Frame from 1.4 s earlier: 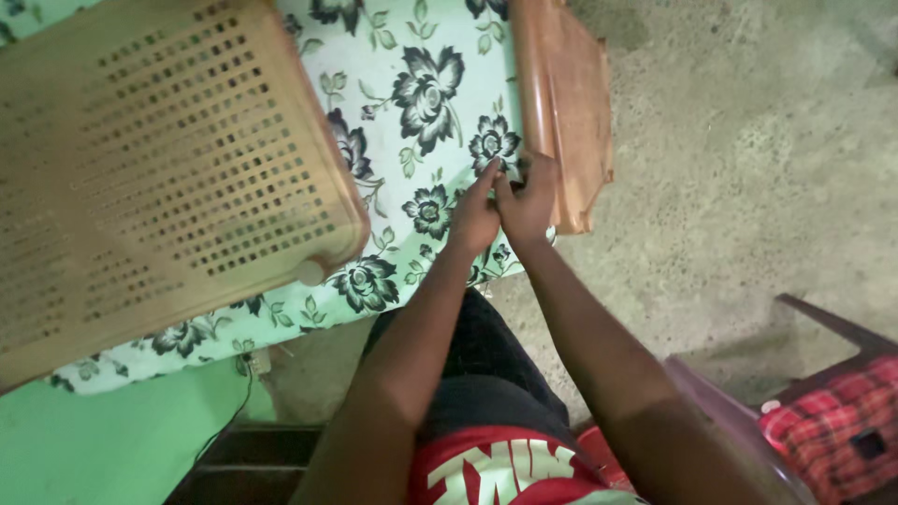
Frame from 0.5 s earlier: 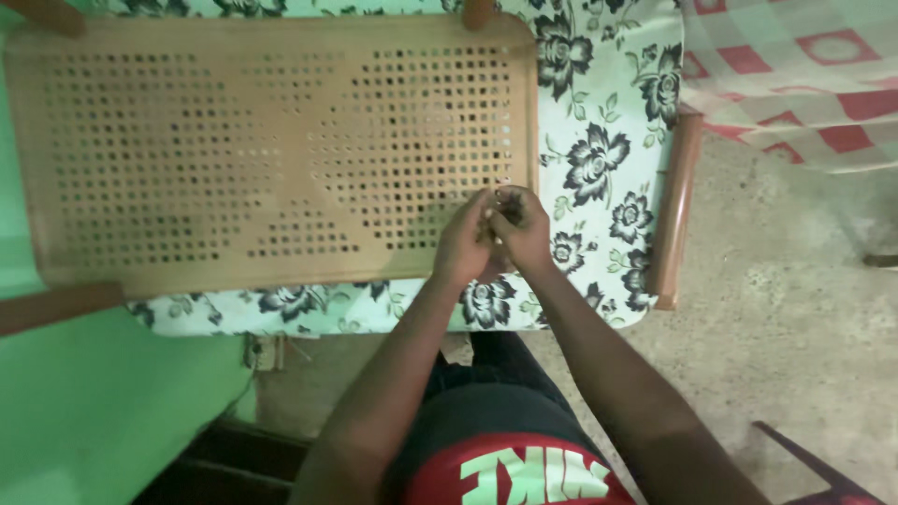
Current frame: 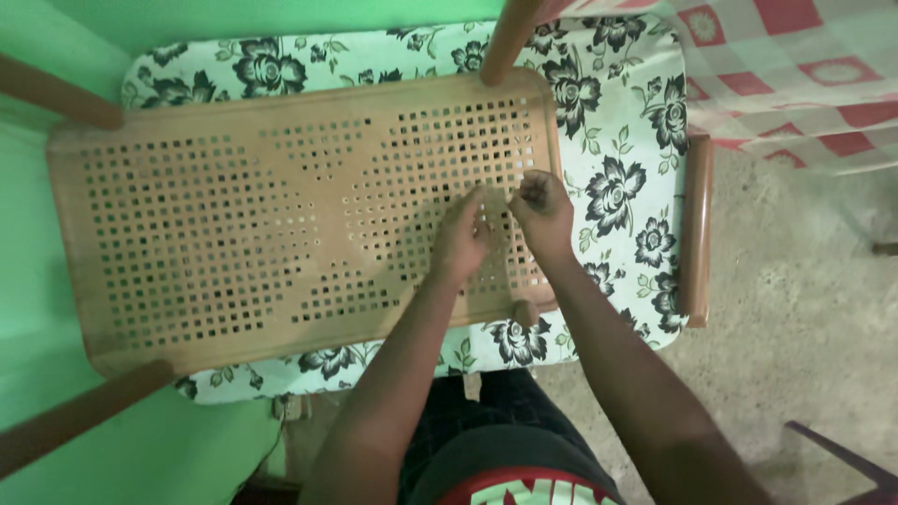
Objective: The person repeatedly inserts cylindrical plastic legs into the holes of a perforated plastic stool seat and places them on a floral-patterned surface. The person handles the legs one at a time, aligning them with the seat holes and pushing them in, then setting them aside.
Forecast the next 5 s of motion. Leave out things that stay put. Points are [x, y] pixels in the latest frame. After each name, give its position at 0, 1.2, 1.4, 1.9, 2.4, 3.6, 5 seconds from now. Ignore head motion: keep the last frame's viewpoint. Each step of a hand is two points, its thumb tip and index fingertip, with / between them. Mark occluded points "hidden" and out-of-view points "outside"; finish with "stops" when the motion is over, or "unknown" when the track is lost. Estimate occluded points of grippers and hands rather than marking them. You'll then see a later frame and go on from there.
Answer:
brown cylindrical plastic leg: [514, 31] [517, 25] [517, 29] [519, 21] [507, 21] [530, 7] [491, 129]
left hand: [480, 222]/[480, 185] [454, 86]/[447, 58] [454, 90]/[444, 64] [457, 93]/[445, 66] [452, 103]/[441, 65] [448, 107]/[442, 69] [512, 205]/[501, 192]
right hand: [513, 200]/[525, 180] [447, 59]/[459, 51] [444, 54]/[457, 54] [448, 68]/[469, 56] [439, 57]/[462, 55] [447, 55]/[463, 57] [495, 215]/[504, 189]

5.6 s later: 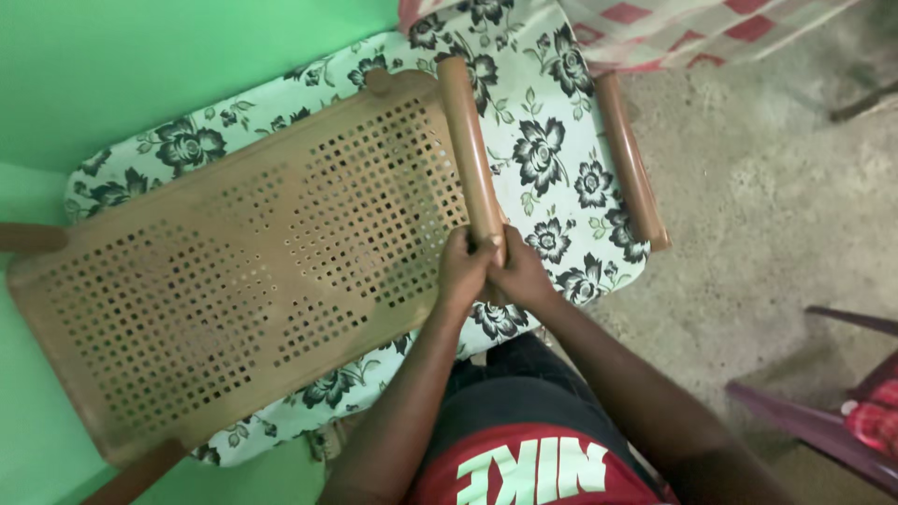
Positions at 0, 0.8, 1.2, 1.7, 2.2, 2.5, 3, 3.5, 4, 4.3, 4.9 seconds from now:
brown cylindrical plastic leg: [473, 171] [560, 171] [567, 165] [572, 156] [571, 154] [573, 154] [585, 149] [578, 115] stops
left hand: [493, 240]/[484, 235] [609, 218]/[592, 218] [627, 200]/[605, 201] [629, 187]/[606, 189] [627, 181]/[603, 181] [629, 179]/[607, 178] [631, 183]/[614, 179] [571, 200]/[564, 196] [464, 242]/[456, 236] [367, 290]/[356, 283] [220, 381]/[213, 379]
right hand: [487, 262]/[498, 232] [604, 223]/[614, 198] [631, 217]/[638, 199] [628, 210]/[637, 185] [627, 200]/[638, 177] [626, 199]/[639, 177] [636, 183]/[650, 167] [570, 216]/[568, 187] [456, 260]/[447, 236] [368, 296]/[358, 278] [247, 373]/[225, 349]

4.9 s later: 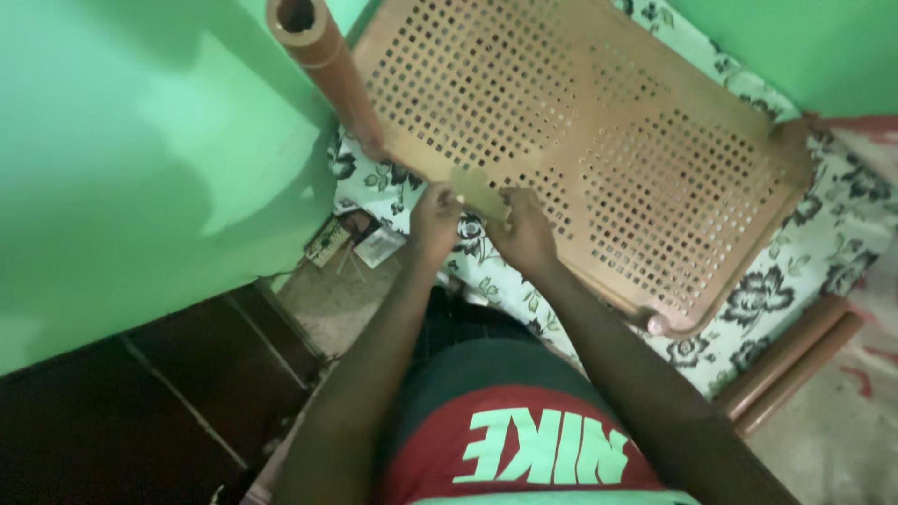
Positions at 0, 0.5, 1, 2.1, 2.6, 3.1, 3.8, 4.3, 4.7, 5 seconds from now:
brown cylindrical plastic leg: [337, 77] [337, 77] [337, 77] [339, 109] [355, 97] [356, 90] [380, 34] [376, 60] [425, 93] [500, 133]
left hand: [458, 199]/[452, 189] [396, 172]/[380, 162] [358, 153]/[333, 106] [345, 130]/[340, 114] [352, 147]/[344, 113] [352, 127]/[345, 114] [349, 130]/[344, 114] [370, 105]/[392, 113] [430, 127]/[435, 126] [499, 168]/[499, 161]
right hand: [490, 224]/[504, 193] [435, 190]/[443, 152] [326, 148]/[335, 97] [299, 121]/[332, 104] [317, 135]/[323, 115] [305, 105]/[330, 93] [349, 102]/[381, 96] [385, 106]/[392, 102] [426, 156]/[442, 126] [483, 207]/[513, 171]

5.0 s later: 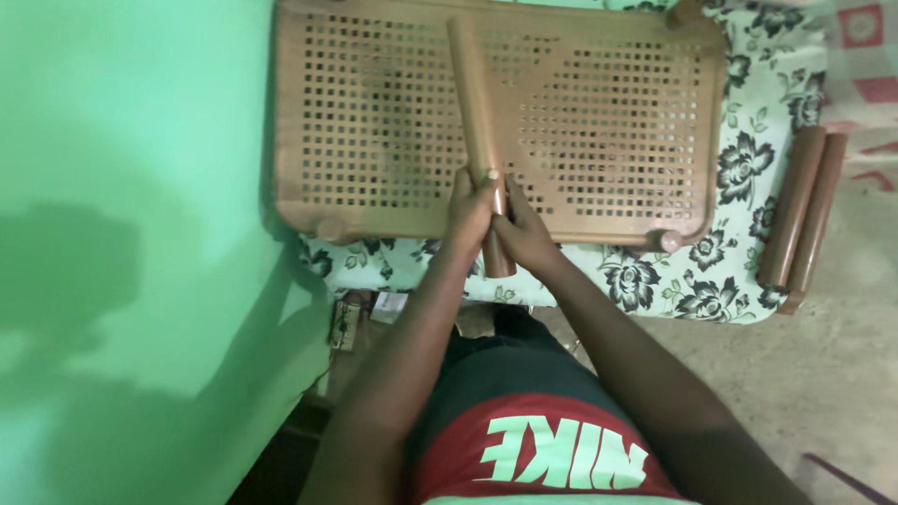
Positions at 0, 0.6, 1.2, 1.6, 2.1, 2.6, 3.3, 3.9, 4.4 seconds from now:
brown cylindrical plastic leg: [481, 144] [626, 187] [730, 235] [744, 250] [735, 238] [723, 232] [722, 232] [717, 225] [734, 213]
left hand: [493, 175]/[486, 169] [666, 218]/[649, 215] [798, 275]/[762, 265] [806, 290]/[772, 276] [803, 271]/[777, 261] [793, 267]/[770, 254] [783, 270]/[765, 256] [747, 267]/[741, 256] [714, 265]/[717, 259]
right hand: [496, 216]/[504, 171] [651, 257]/[669, 223] [762, 302]/[792, 272] [788, 309]/[818, 284] [794, 285]/[810, 268] [781, 286]/[799, 274] [796, 277]/[808, 273] [754, 266]/[765, 252] [709, 262]/[722, 245]

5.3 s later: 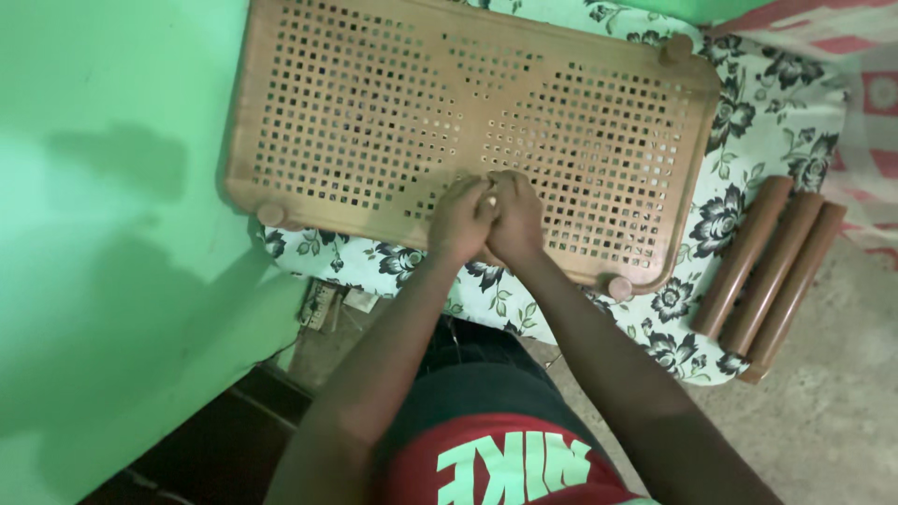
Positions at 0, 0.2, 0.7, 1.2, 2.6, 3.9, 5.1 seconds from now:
left hand: [488, 200]/[487, 181] [465, 178]/[465, 160] [392, 108]/[391, 83] [285, 3]/outside outside outside outside
right hand: [487, 200]/[492, 174] [463, 184]/[471, 154] [392, 112]/[397, 74] [299, 9]/outside outside outside outside

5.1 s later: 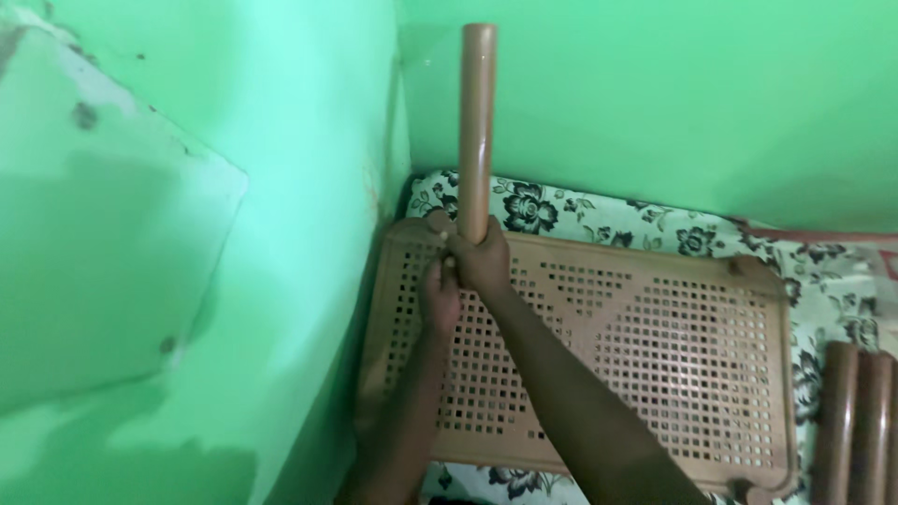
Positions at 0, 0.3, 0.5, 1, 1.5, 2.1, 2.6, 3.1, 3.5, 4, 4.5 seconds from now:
brown cylindrical plastic leg: [476, 147] [506, 202] [541, 230] [644, 295] [745, 361] [831, 389] outside outside outside outside outside
left hand: [448, 259]/[455, 249] [476, 295]/[490, 285] [509, 317]/[526, 306] [605, 385]/[612, 363] [700, 438]/[694, 420] [818, 468]/[786, 448] outside/[871, 497] outside outside/[890, 496] outside outside
right hand: [450, 235]/[471, 226] [483, 283]/[503, 274] [522, 311]/[540, 301] [647, 397]/[651, 364] [738, 450]/[739, 419] [802, 467]/[813, 441] outside/[897, 490] outside outside outside outside

